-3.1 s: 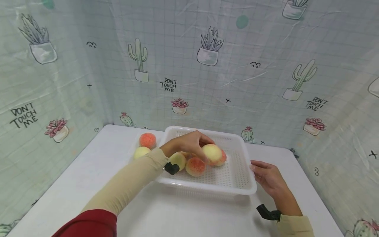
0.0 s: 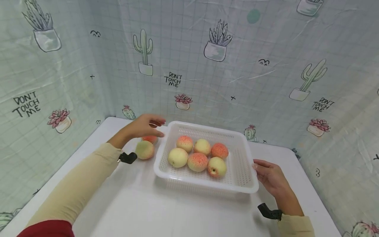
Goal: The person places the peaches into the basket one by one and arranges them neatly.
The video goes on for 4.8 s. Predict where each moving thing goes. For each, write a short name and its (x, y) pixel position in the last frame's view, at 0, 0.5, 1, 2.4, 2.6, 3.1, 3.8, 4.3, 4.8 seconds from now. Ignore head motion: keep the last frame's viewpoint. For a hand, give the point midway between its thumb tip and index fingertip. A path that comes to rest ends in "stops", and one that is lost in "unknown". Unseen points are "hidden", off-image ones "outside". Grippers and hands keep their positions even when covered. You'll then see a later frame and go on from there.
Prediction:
pale yellow peach: (145, 150) (145, 150) (145, 150) (143, 145) (144, 145) (148, 144) (161, 145) (173, 148) (181, 151)
left hand: (163, 128) (136, 144) (144, 148) (143, 145) (144, 144) (147, 144) (161, 146) (174, 149) (182, 153)

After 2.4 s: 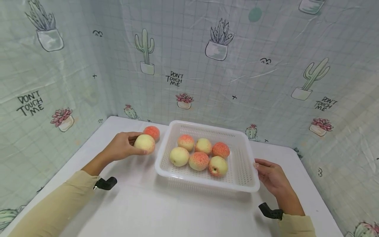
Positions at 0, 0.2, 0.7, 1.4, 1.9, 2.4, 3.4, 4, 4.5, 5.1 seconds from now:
pale yellow peach: (144, 144) (145, 144) (149, 143) (162, 144) (174, 147) (182, 150) (185, 164) (186, 166) (187, 167) (188, 168)
left hand: (145, 144) (145, 143) (148, 143) (162, 145) (175, 148) (183, 152) (185, 166) stops

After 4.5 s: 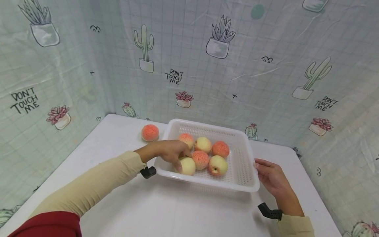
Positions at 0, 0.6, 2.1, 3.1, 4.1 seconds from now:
left hand: (185, 167) (184, 168) (150, 126) (141, 127) (148, 129)

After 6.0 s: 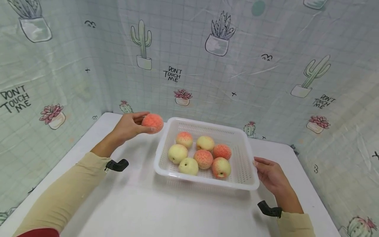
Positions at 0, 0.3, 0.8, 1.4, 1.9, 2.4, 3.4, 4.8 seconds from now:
red-orange peach: (152, 123) (158, 123) (165, 127) (178, 134) (189, 140) (201, 146) (213, 161) (220, 169)
left hand: (150, 121) (156, 121) (164, 126) (177, 133) (188, 138) (201, 146) (213, 160) (219, 169)

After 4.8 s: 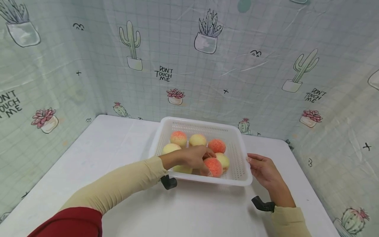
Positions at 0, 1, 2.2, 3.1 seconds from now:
left hand: (212, 167) (211, 167) (207, 169) (204, 168)

